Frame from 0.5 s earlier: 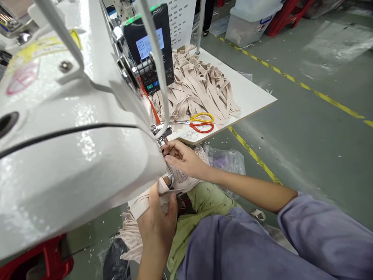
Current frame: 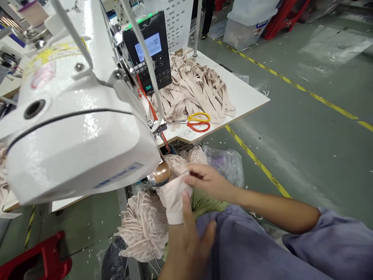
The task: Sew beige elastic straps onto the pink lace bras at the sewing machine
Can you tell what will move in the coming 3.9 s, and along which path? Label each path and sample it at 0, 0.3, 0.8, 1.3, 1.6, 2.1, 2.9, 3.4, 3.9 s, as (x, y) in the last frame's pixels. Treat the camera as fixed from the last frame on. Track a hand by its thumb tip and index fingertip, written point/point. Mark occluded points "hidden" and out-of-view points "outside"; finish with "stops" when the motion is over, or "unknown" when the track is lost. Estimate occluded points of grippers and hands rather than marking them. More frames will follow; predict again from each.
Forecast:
red and yellow scissors: (195, 122) (195, 122) (195, 122) (195, 122) (190, 120) (218, 185) (201, 202) (192, 200) (192, 199)
pink lace bra: (177, 193) (184, 200) (176, 193) (181, 183) (179, 182) (178, 192) (171, 199) (171, 197) (172, 195)
left hand: (201, 218)/(178, 194) (179, 204)/(180, 206) (168, 195)/(172, 205) (167, 187)/(171, 198) (167, 190)/(170, 197) (163, 195)/(168, 199) (158, 199)/(161, 208) (159, 196)/(164, 202) (161, 195)/(166, 200)
right hand: (183, 175)/(181, 176) (182, 207)/(185, 212) (172, 196)/(169, 187) (176, 186)/(174, 186) (193, 120)/(191, 117) (216, 186)/(208, 174) (200, 208)/(194, 195) (193, 203)/(186, 196) (192, 204)/(187, 195)

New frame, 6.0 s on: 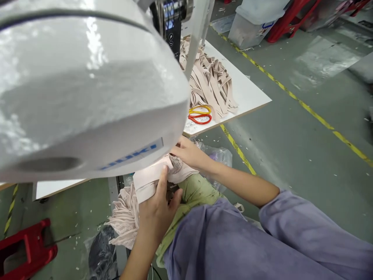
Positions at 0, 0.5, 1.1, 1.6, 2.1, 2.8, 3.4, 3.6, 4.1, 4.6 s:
pink lace bra: (169, 171) (171, 173) (171, 171) (164, 174) (158, 179) (168, 180) (187, 188) stops
left hand: (178, 191)/(165, 166) (170, 185)/(158, 163) (169, 186)/(153, 165) (173, 187)/(148, 167) (180, 187)/(158, 165) (203, 202)/(181, 177) (207, 205)/(208, 203) (198, 208)/(205, 214) (194, 209)/(203, 220) (195, 212)/(201, 221)
right hand: (164, 147)/(163, 146) (158, 140)/(155, 142) (158, 140)/(157, 138) (170, 144)/(173, 144) (172, 169)/(179, 160) (183, 170)/(188, 171) (217, 201)/(216, 207) (215, 202)/(212, 201) (218, 211)/(212, 206) (213, 211)/(206, 208)

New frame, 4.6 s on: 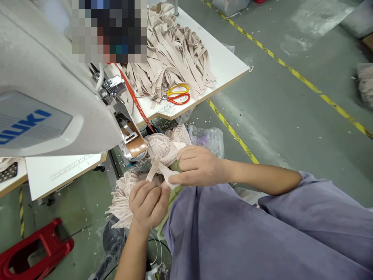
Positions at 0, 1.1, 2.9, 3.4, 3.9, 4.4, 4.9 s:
pink lace bra: (169, 171) (171, 174) (169, 151) (169, 144) stops
pink lace bra: hidden hidden (131, 200) (134, 238) (202, 177) (179, 173) (175, 179)
beige elastic strap: hidden hidden hidden hidden hidden (152, 67) (181, 159)
left hand: (165, 186)/(168, 192) (165, 188)/(168, 195) (142, 197)/(139, 191) (138, 231)/(144, 242) (162, 159)/(163, 157) (161, 163)/(163, 167) (166, 175)/(170, 163)
right hand: (175, 181)/(172, 181) (176, 188)/(175, 182) (160, 157)/(162, 149) (154, 233)/(142, 218) (188, 162)/(190, 162) (149, 41)/(147, 51) (171, 182)/(173, 197)

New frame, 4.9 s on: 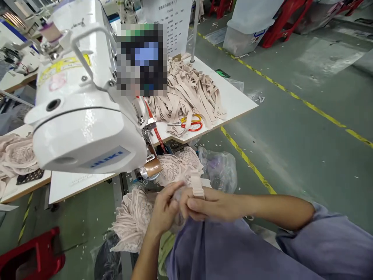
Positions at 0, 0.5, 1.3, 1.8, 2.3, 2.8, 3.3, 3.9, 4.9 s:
pink lace bra: (189, 204) (181, 206) (166, 182) (166, 184) (165, 182) (167, 180) (168, 178) (166, 181) (171, 176)
beige elastic strap: (197, 187) (177, 168) (157, 166) (151, 170) (150, 166) (150, 163) (150, 159) (148, 162) (157, 163)
left hand: (181, 198)/(184, 187) (178, 186)/(191, 200) (150, 180)/(150, 170) (154, 180)/(157, 171) (151, 173)/(153, 167) (152, 172)/(154, 167) (152, 175)/(155, 169) (146, 177)/(149, 171) (170, 180)/(155, 164)
right hand: (189, 206)/(188, 221) (176, 158)/(170, 174) (150, 149)/(155, 148) (150, 149)/(155, 151) (149, 149)/(150, 150) (149, 149)/(152, 149) (147, 148)/(149, 148) (148, 147)/(147, 147) (150, 148)/(150, 149)

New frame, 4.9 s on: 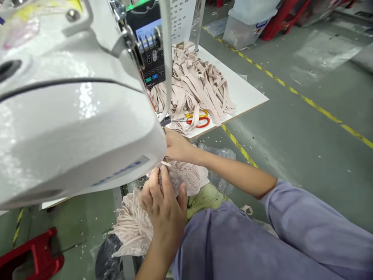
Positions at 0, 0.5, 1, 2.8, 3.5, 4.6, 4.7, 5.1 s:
pink lace bra: (183, 179) (183, 175) (186, 175) (202, 202) (210, 216) (179, 216) (180, 219) (182, 241)
beige elastic strap: (166, 164) (166, 162) (165, 159) (167, 161) (191, 161) (216, 150) (218, 149) (176, 226)
left hand: (181, 183)/(164, 166) (175, 181)/(163, 165) (175, 183)/(165, 165) (183, 197)/(177, 192) (203, 213)/(205, 208) (142, 225)/(145, 215) (142, 226)/(143, 215) (173, 236)/(172, 223)
right hand: (156, 147)/(156, 147) (156, 143)/(153, 143) (155, 144)/(154, 143) (168, 163)/(173, 162) (189, 161)/(186, 161) unknown

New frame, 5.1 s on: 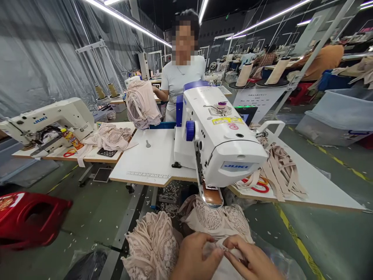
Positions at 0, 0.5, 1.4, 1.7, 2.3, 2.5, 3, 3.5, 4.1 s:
pink lace bra: (224, 263) (227, 269) (228, 275) (228, 278) outside outside outside outside outside
beige elastic strap: (221, 246) (225, 255) (230, 259) (230, 259) (229, 260) (227, 261) (226, 260) hidden hidden
left hand: (217, 251)/(216, 243) (216, 254)/(217, 257) (218, 262)/(218, 264) (217, 260)/(216, 266) (215, 261)/(213, 268) (216, 262)/(212, 271) (215, 262)/(214, 272) (212, 265)/(216, 264) (204, 266)/(208, 265)
right hand: (226, 251)/(227, 255) (222, 254)/(222, 257) (220, 260)/(223, 265) (221, 259)/(227, 268) (217, 258)/(225, 269) (216, 259)/(224, 271) (216, 257)/(223, 267) outside (210, 276)/outside

